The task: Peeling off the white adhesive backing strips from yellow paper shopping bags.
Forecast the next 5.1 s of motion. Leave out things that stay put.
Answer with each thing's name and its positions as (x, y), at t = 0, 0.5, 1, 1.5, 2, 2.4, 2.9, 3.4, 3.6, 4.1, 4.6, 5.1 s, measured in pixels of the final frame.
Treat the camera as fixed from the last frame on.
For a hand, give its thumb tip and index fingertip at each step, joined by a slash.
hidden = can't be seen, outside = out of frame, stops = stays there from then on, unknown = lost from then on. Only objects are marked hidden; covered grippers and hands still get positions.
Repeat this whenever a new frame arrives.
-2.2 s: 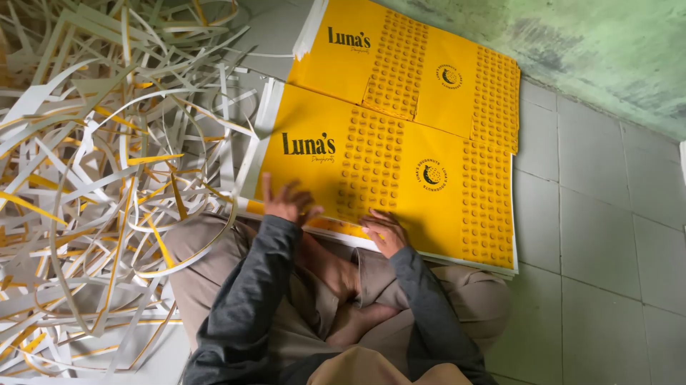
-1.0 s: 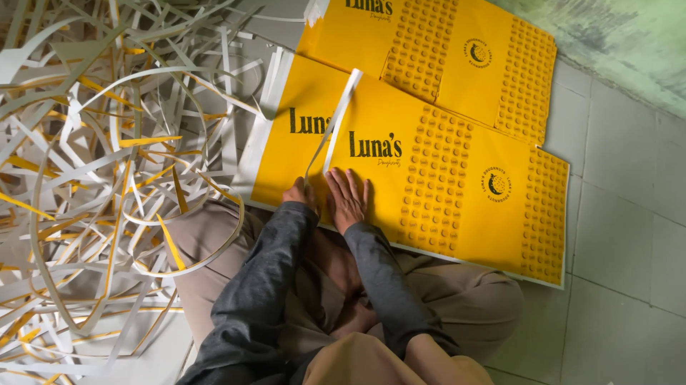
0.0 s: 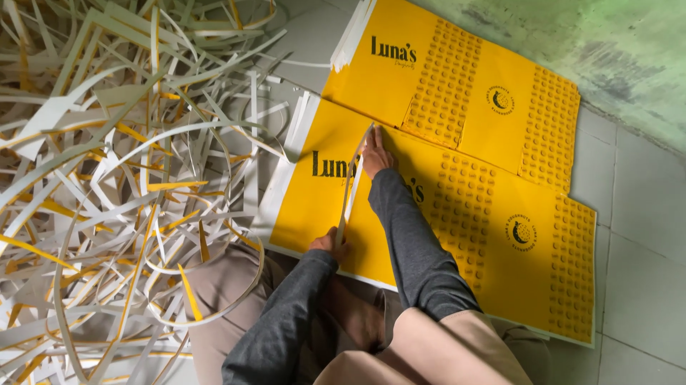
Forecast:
yellow Luna's paper bag sheet: (472, 227) (444, 210) (448, 215) (451, 219) (431, 211) (418, 197) (406, 194) (406, 193) (404, 195) (409, 194) (395, 180) (398, 178)
long white paper strip: (352, 187) (292, 186) (321, 184) (312, 207) (273, 207) (291, 235) (292, 236) (318, 227) (311, 245) (317, 256) (325, 228) (359, 204)
left hand: (349, 242)/(337, 227) (308, 201)/(287, 196) (297, 226)/(306, 229) (305, 236)/(292, 228) (284, 223)/(276, 221) (339, 234)/(339, 239) (289, 221)/(306, 224) (397, 272)/(387, 255) (377, 257)/(377, 256) (397, 275)/(400, 271) (359, 237)/(367, 240) (407, 283)/(403, 250)
right hand: (367, 152)/(371, 131) (339, 246)/(338, 221) (329, 254)/(334, 225) (328, 257)/(331, 228) (365, 262)/(372, 242) (350, 248)/(347, 246) (380, 259)/(388, 248) (388, 258)/(386, 259) (387, 271)/(393, 254) (394, 276)/(393, 270) (436, 280)/(435, 270) (447, 273)/(433, 274)

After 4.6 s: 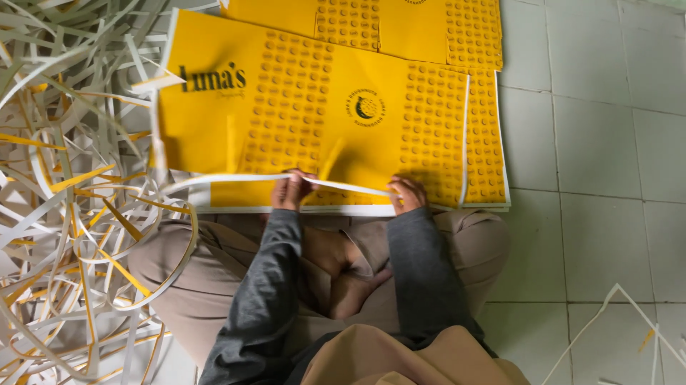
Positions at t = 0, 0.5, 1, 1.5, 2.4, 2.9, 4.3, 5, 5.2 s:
yellow Luna's paper bag sheet: (316, 107) (319, 102) (332, 102) (341, 104) (342, 103) (341, 102) (358, 96) (321, 110) (321, 110)
long white paper strip: (257, 176) (276, 140) (291, 148) (302, 119) (294, 156) (297, 175) (287, 189) (294, 155) (269, 141)
left hand: (295, 175)/(305, 176) (350, 202)/(339, 174) (372, 170)/(380, 175) (387, 155)/(384, 150) (443, 204)/(448, 180) (438, 213)/(448, 192) (451, 203)/(455, 186) (401, 158)/(394, 161) (364, 177)/(359, 175)
right hand: (391, 194)/(387, 185) (392, 182)/(381, 188) (431, 173)/(432, 178) (435, 179)/(449, 187) (436, 191)/(441, 177) (447, 193)/(447, 179) (471, 136)/(476, 124) (419, 161)/(416, 148) (361, 206)/(361, 170)

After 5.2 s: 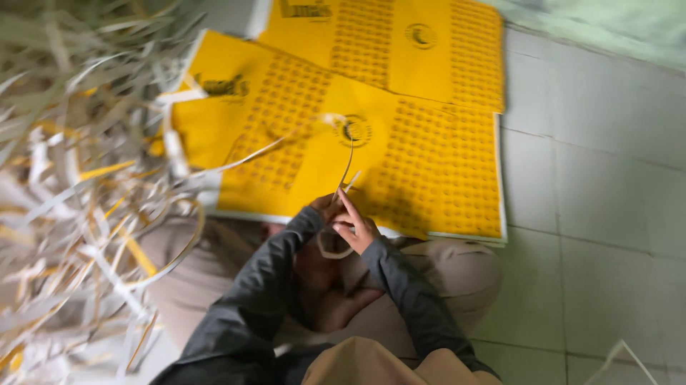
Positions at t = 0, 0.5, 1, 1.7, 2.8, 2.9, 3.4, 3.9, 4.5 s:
yellow Luna's paper bag sheet: (311, 137) (306, 132) (338, 117) (369, 86) (373, 45) stops
long white paper strip: (257, 153) (93, 216) hidden hidden hidden hidden hidden hidden hidden
left hand: (350, 201)/(347, 199) (100, 230)/(70, 223) (123, 234)/(67, 225) (299, 154)/(289, 134) (325, 136)/(321, 111) (322, 161)/(319, 134) (310, 229)/(312, 196) (307, 222)/(310, 206) (302, 226)/(305, 191)
right hand: (337, 225)/(340, 190) (326, 221)/(321, 198) (375, 188)/(378, 170) (405, 161)/(413, 148) (388, 126)/(391, 110) (376, 146)/(380, 127) (320, 218)/(324, 189) (318, 226)/(316, 203) (322, 224)/(320, 201)

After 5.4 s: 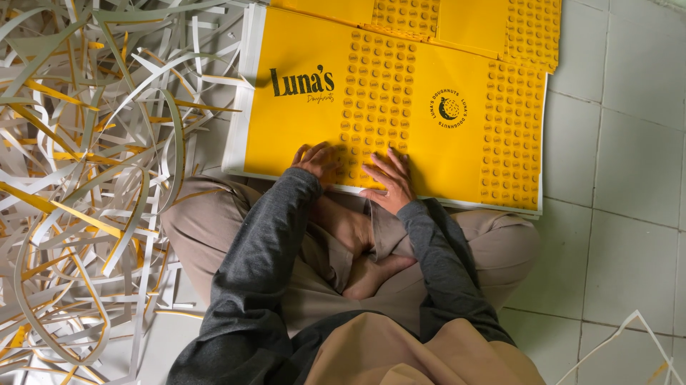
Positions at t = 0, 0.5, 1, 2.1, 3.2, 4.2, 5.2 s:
yellow Luna's paper bag sheet: (397, 109) (399, 107) (396, 105) (455, 126) (447, 114) (418, 110) (410, 99)
long white paper strip: hidden hidden (344, 173) (328, 123) (331, 111) (285, 111) (273, 130)
left hand: (333, 189)/(341, 164) (339, 176)/(335, 170) (335, 156)/(327, 153) (330, 164)/(322, 164) (335, 171)/(332, 168) (286, 139)/(272, 128) (329, 148)/(325, 145)
right hand: (360, 192)/(362, 167) (364, 184)/(364, 168) (371, 178)/(367, 174) (346, 171)/(341, 162) (337, 72)/(335, 47) (309, 164)/(310, 139) (342, 161)/(338, 161)

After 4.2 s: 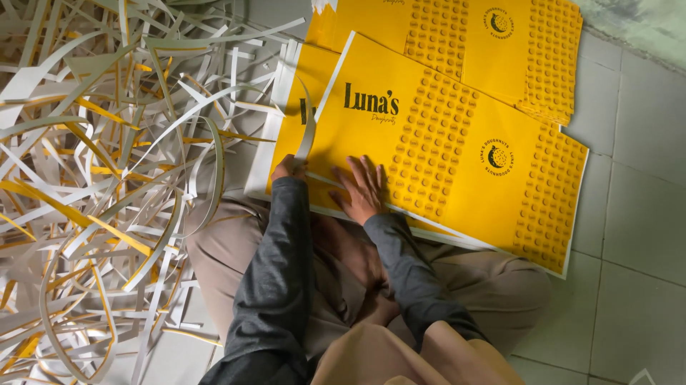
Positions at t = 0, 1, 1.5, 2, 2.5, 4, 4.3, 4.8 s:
yellow Luna's paper bag sheet: (442, 152) (433, 140) (421, 129) (390, 115) (385, 123) (354, 93) (354, 96) (339, 83)
long white paper strip: (308, 137) (298, 155) (305, 156) (314, 168) (298, 119) (302, 206) (302, 195) (314, 183)
left hand: (306, 163)/(294, 152) (348, 176)/(344, 173) (332, 160)/(343, 168) (291, 147)/(300, 146) (364, 185)/(360, 178) (390, 194)/(386, 190) (340, 161)/(351, 167) (322, 141)/(329, 159)
right hand: (329, 191)/(332, 167) (361, 190)/(356, 190) (390, 193)/(387, 188) (383, 196)/(382, 189) (375, 197)/(377, 201) (399, 211)/(406, 197) (424, 220)/(429, 210) (430, 215)/(432, 213)

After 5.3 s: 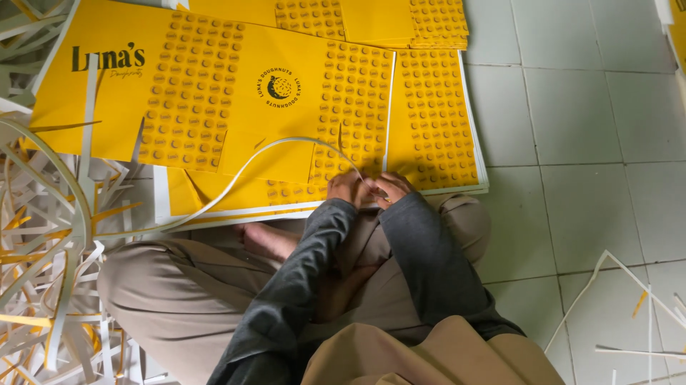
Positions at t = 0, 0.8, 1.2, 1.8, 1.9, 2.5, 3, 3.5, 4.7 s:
yellow Luna's paper bag sheet: (225, 91) (235, 96) (235, 97) (234, 98) (239, 99) (238, 96) (238, 95) (229, 106) (219, 107)
long white paper strip: (236, 180) (241, 156) (240, 165) (242, 186) (242, 186) (242, 186) (242, 186) (215, 195) (37, 255)
left hand: (373, 181)/(362, 181) (378, 196)/(368, 157) (375, 202)/(367, 163) (376, 205)/(368, 165) (379, 203)/(370, 166) (377, 203)/(370, 165) (374, 201)/(366, 161) (356, 183)/(349, 163) (75, 321)/(12, 318)
right hand: (376, 199)/(377, 191) (385, 174)/(388, 155) (399, 170)/(397, 152) (399, 153)/(404, 151) (389, 150)/(404, 146) (404, 118)/(404, 119) (413, 96)/(415, 103) (369, 156)/(367, 151) (276, 186)/(274, 160)

